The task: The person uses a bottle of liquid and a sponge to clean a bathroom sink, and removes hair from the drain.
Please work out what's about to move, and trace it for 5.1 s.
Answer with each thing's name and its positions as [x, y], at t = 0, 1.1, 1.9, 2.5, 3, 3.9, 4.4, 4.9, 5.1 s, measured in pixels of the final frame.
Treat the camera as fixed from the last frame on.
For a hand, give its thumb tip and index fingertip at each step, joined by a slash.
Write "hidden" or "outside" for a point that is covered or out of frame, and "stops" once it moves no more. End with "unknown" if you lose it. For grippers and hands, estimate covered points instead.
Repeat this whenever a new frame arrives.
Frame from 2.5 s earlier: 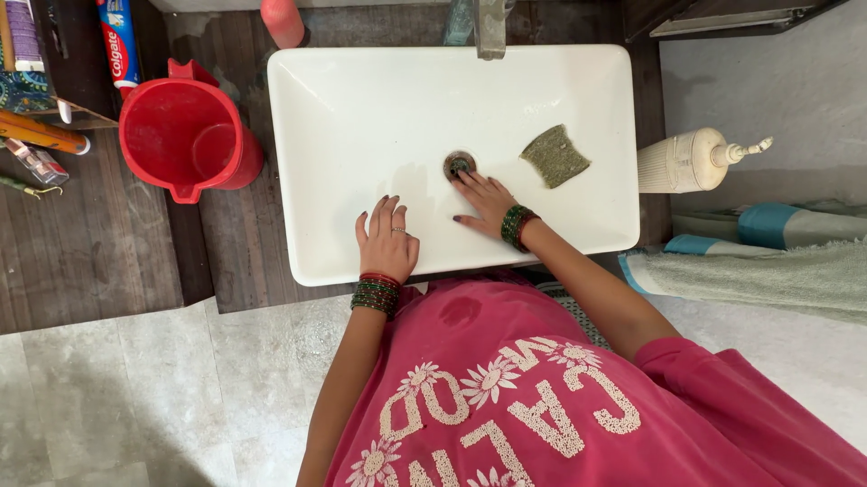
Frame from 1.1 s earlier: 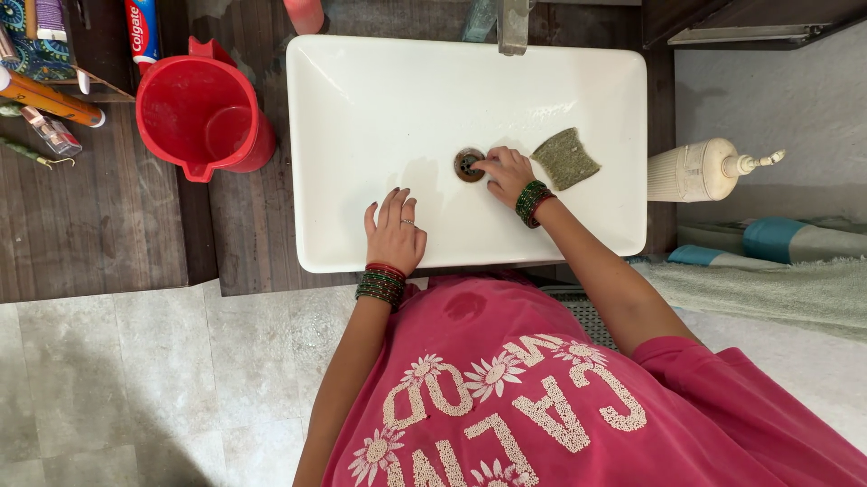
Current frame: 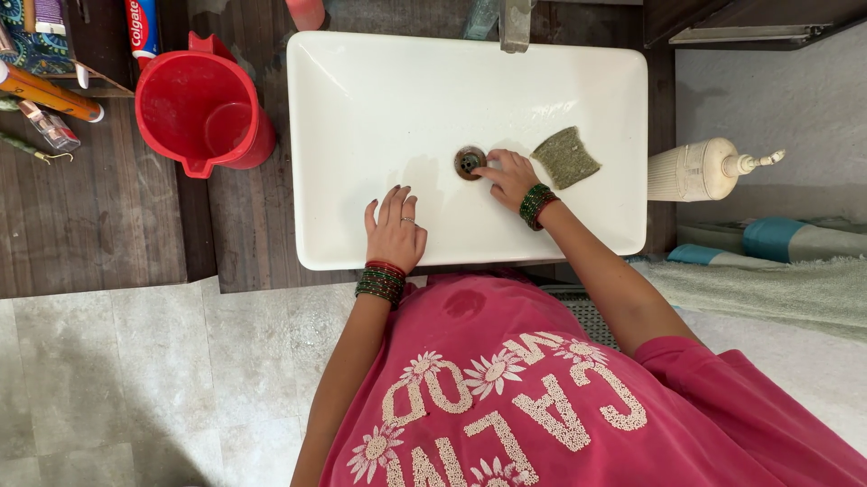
right hand: [497, 184]/[476, 172] [497, 187]/[476, 171] [482, 165]/[476, 160] [479, 163]/[476, 167] [479, 163]/[475, 165] [479, 165]/[479, 164] [476, 163]/[478, 165] [485, 157]/[482, 159] [482, 159]/[481, 158]

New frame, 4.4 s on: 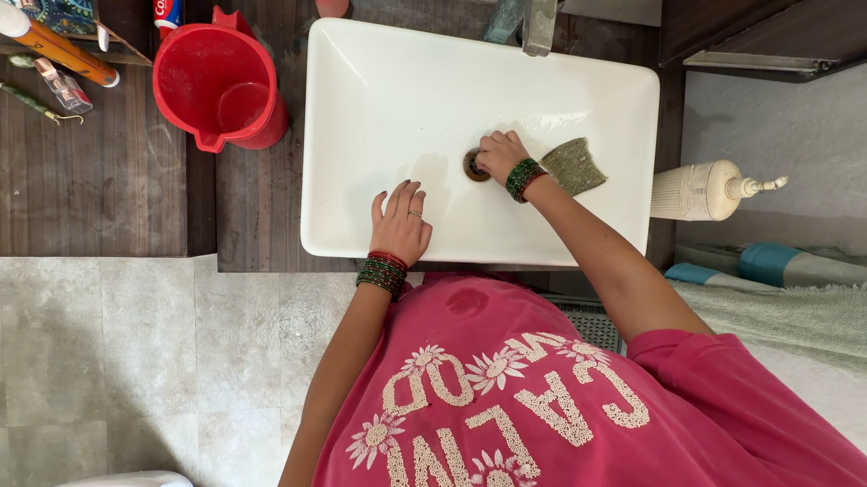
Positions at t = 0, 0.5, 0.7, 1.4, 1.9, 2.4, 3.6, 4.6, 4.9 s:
right hand: [484, 166]/[486, 168] [493, 160]/[490, 163] [490, 162]/[490, 161] [485, 155]/[487, 154] [486, 166]/[487, 166] [486, 165]/[487, 169] [491, 154]/[491, 149] [490, 160]/[489, 162] [491, 156]/[494, 155]

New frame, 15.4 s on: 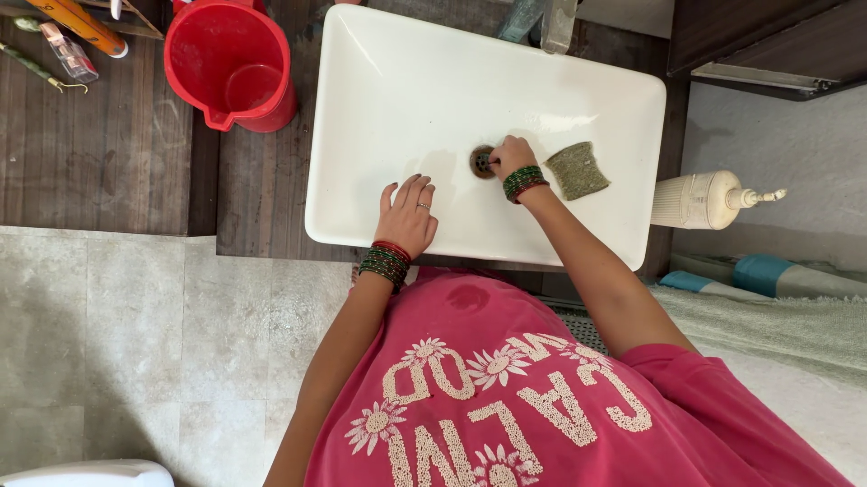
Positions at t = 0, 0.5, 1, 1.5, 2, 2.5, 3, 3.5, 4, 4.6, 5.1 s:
small dark clump of hair: hidden hidden hidden [493, 148] [528, 128] [520, 159] [502, 208] [474, 205] [479, 199] [442, 191] [452, 192]
left hand: [428, 215]/[429, 187] [428, 215]/[429, 189] [428, 215]/[428, 187] [427, 215]/[428, 188] [428, 214]/[429, 188] [426, 214]/[428, 188] [440, 220]/[441, 197] [484, 209]/[470, 181] [481, 204]/[475, 192] [442, 194]/[439, 192] [449, 195]/[447, 192]
right hand: [493, 164]/[494, 162] [499, 161]/[497, 166] [501, 156]/[500, 157] [500, 143]/[497, 142] [535, 131]/[531, 124] [522, 159]/[518, 156] [506, 209]/[500, 205] [508, 194]/[481, 191] [518, 187]/[491, 184] [516, 183]/[511, 167] [487, 163]/[489, 165]

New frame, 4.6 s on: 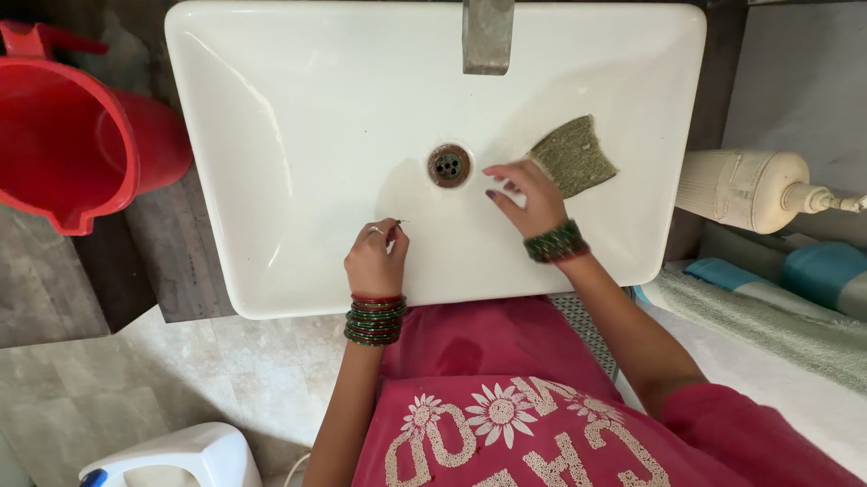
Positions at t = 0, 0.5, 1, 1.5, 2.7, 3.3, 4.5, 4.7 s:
small dark clump of hair: [398, 222] [412, 222] [415, 217] [415, 217] [437, 204] [395, 312] outside outside
left hand: [398, 227]/[396, 223] [405, 231]/[403, 225] [406, 230]/[404, 224] [406, 231]/[404, 225] [409, 256]/[418, 236] [352, 384]/[370, 358] outside outside
right hand: [491, 196]/[484, 174] [456, 165]/[459, 167] [460, 165]/[459, 166] [462, 155]/[461, 153] [471, 243]/[457, 232] [387, 379]/[374, 361] outside outside

